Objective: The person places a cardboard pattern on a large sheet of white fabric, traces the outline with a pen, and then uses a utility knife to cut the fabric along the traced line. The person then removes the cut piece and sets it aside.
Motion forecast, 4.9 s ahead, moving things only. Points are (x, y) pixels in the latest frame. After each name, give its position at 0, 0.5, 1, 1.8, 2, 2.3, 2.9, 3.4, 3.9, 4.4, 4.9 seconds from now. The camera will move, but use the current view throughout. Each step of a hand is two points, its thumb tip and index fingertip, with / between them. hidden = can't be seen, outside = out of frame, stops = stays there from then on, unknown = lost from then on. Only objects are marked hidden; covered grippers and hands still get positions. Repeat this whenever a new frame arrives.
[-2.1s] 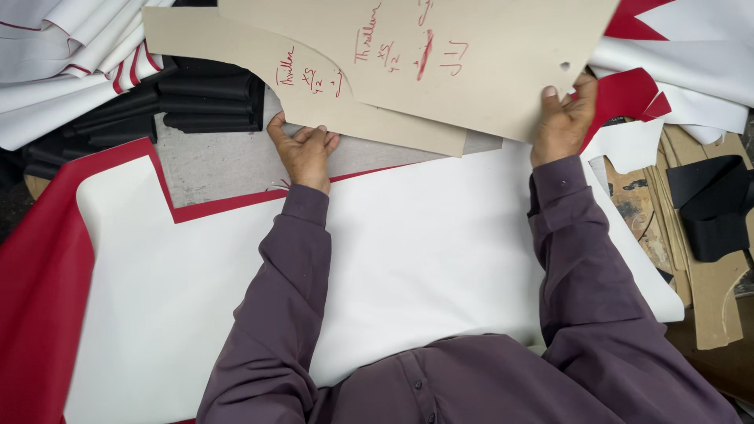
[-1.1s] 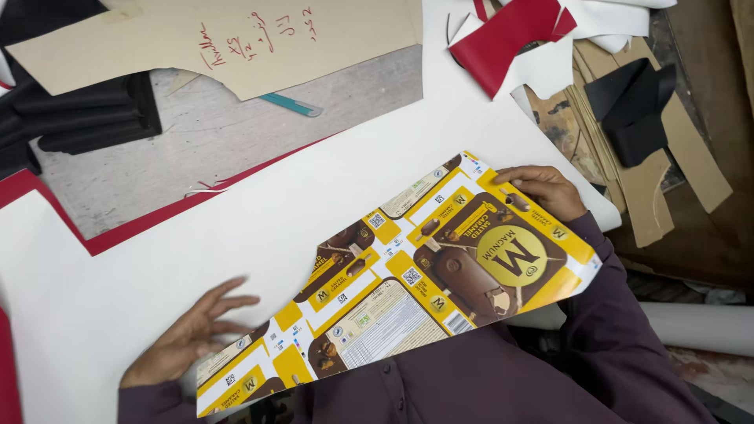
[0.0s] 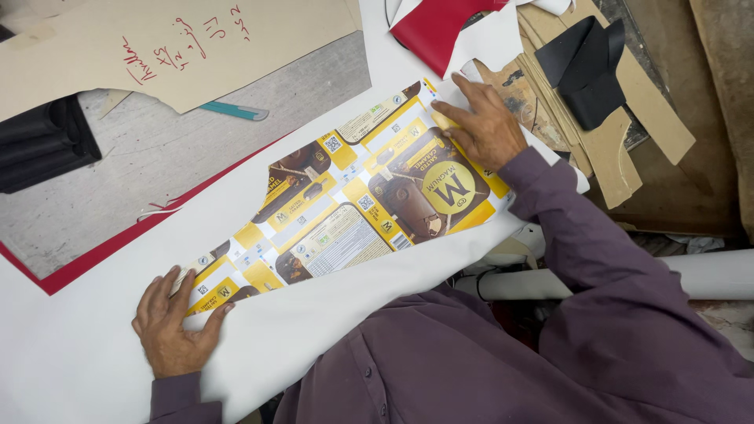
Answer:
tapered cardboard pattern with yellow printed back: (348, 200) (352, 196) (348, 195) (341, 183) (341, 183) (341, 183) (341, 183) (342, 188) (350, 210) (339, 193) (313, 196)
large white fabric sheet: (277, 318) (277, 318) (277, 318) (259, 310) (263, 302) (261, 305) (244, 320) stops
left hand: (232, 308)/(194, 275) (229, 290)/(194, 259) (194, 278)/(177, 248) (138, 247)/(116, 230) (135, 238)/(114, 227) (134, 232)/(110, 219) (123, 264)/(100, 232) (192, 285)/(163, 238) (141, 277)/(144, 265) (171, 271)/(158, 235) (163, 288)/(124, 243)
right hand: (447, 133)/(436, 104) (454, 90)/(444, 60) (455, 153)/(460, 112) (486, 115)/(500, 102) (488, 111)/(500, 104) (502, 114)/(511, 105) (512, 120)/(521, 103) (470, 189)/(480, 140) (489, 135)/(476, 132) (477, 144)/(455, 126) (438, 161)/(426, 133)

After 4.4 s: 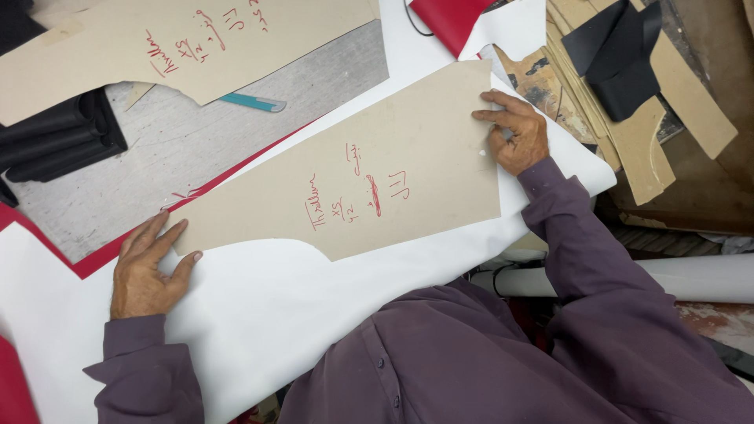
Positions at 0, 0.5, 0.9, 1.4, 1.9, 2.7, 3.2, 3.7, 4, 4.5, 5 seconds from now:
tapered cardboard pattern with yellow printed back: (359, 183) (334, 186) (335, 186) (348, 188) (361, 184) (362, 187) (361, 188) (352, 193) (351, 192) (358, 183) (354, 180)
large white fabric sheet: (277, 294) (277, 294) (277, 294) (277, 294) (272, 318) (285, 312) (285, 312) (285, 312) (285, 312) (279, 312) (275, 313)
curled red fabric offcut: (449, 20) (449, 20) (458, 7) (457, 19) stops
thin white and red fabric strip: (185, 197) (185, 197) (185, 197) (185, 197) (185, 197) (190, 195) (160, 190) (143, 177) stops
left hand: (200, 258)/(188, 224) (193, 276)/(157, 232) (204, 267)/(175, 227) (213, 269)/(185, 230) (161, 259)/(123, 235) (225, 219)/(224, 197) (148, 161)/(125, 167) (238, 280)/(217, 229) (214, 256)/(188, 224) (155, 260)/(121, 243) (142, 245)/(131, 245)
right hand: (498, 132)/(476, 114) (458, 150)/(447, 121) (436, 88)/(438, 41) (448, 101)/(449, 72) (463, 96)/(459, 71) (460, 94)/(457, 68) (458, 95)/(456, 70) (462, 96)/(461, 73) (463, 95)/(460, 71) (458, 90)/(453, 68) (451, 86)/(447, 63)

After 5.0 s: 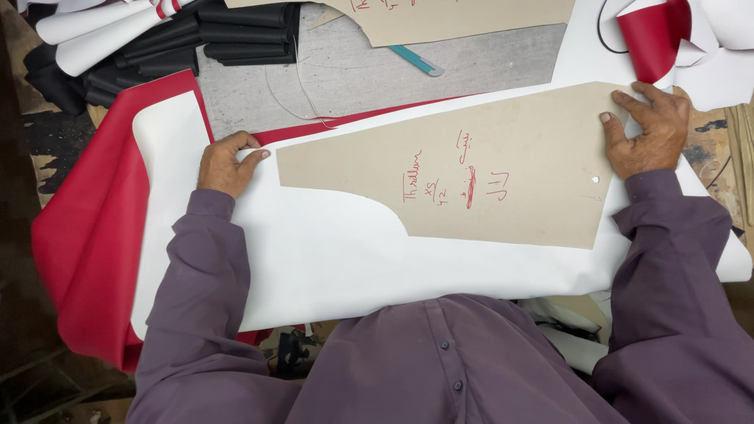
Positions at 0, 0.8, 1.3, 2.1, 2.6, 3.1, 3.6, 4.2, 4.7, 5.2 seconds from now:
large white fabric sheet: (348, 253) (347, 253) (347, 247) (324, 236) (338, 242) (331, 234) (333, 240) stops
large red fabric sheet: (88, 236) (88, 236) (88, 236) outside (61, 191) (13, 160) (236, 138) stops
curled red fabric offcut: (650, 38) (650, 38) (650, 38) (650, 38) (650, 38) (650, 38) (650, 38) (650, 38) (713, 20) (669, 33)
left hand: (270, 150)/(262, 145) (276, 136)/(264, 131) (229, 179)/(197, 151) outside (107, 190)/(68, 193) (36, 142)/(34, 152) (125, 158)/(99, 153) (325, 285)/(311, 222) (340, 176)/(300, 137) (337, 177)/(296, 138)
right hand: (602, 113)/(609, 90) (605, 105)/(609, 82) (354, 165)/(345, 146) (364, 168)/(357, 147) (363, 169)/(355, 148) (364, 164)/(358, 141) (358, 166)/(352, 142) (545, 187)/(554, 160) (661, 70)/(666, 33) (613, 126)/(626, 98)

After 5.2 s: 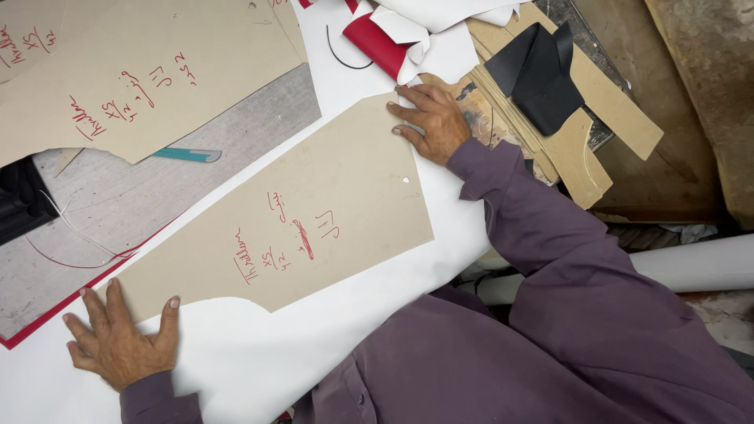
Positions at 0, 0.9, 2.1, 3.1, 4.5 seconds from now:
left hand: (175, 293)/(109, 279) (189, 297)/(137, 271) (186, 299)/(137, 277) (185, 295)/(142, 265) (183, 294)/(134, 268)

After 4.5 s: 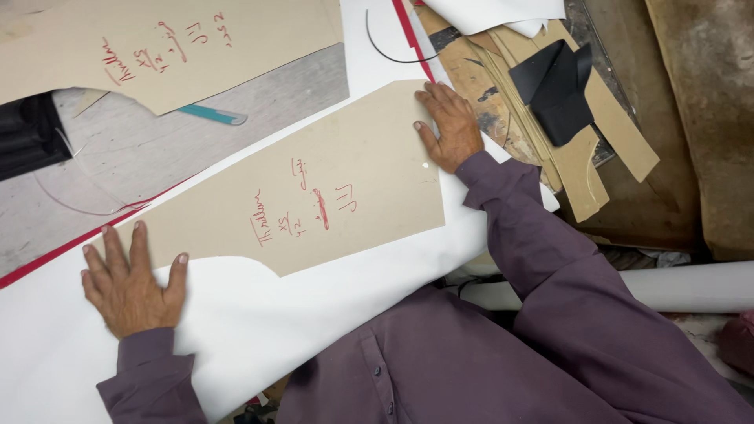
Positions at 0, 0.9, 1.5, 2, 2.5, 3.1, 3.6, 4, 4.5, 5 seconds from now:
tapered cardboard pattern with yellow printed back: (306, 194) (302, 188) (301, 188) (294, 185) stops
teal utility knife: (213, 114) (213, 114) (213, 114) (213, 114) (246, 83) (294, 38) (445, 138) (453, 135) (442, 109) (437, 103)
left hand: (187, 255)/(139, 222) (345, 209)/(380, 152) (350, 222)/(392, 138) (347, 221)/(378, 153) (362, 194)/(381, 145) (364, 183)/(383, 144) (349, 220)/(389, 138) (406, 177)/(410, 95) (411, 182)/(417, 87) (412, 184)/(418, 89)
right hand: (418, 121)/(417, 88) (419, 128)/(418, 96) (419, 129)/(419, 96) (290, 112)/(270, 76) (195, 126)/(190, 123) (326, 76)/(291, 63) (425, 156)/(432, 112) (430, 153)/(437, 117) (437, 123)/(444, 89) (429, 112)/(434, 86)

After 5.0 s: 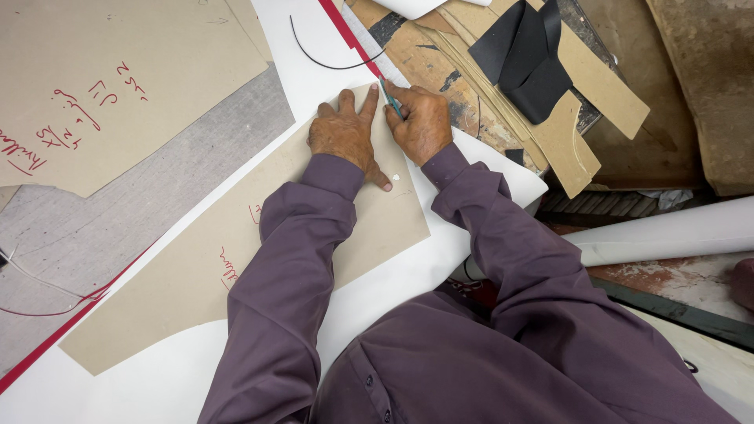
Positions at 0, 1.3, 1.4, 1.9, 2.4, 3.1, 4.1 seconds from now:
teal utility knife: (394, 101) (393, 102) (394, 102) (396, 94) (394, 101) (391, 101) (441, 261)
right hand: (387, 111)/(387, 81) (389, 110)/(387, 85) (389, 110)/(386, 85) (394, 108)/(397, 77) (391, 114)/(391, 82) (389, 112)/(386, 92) (440, 259)/(436, 240)

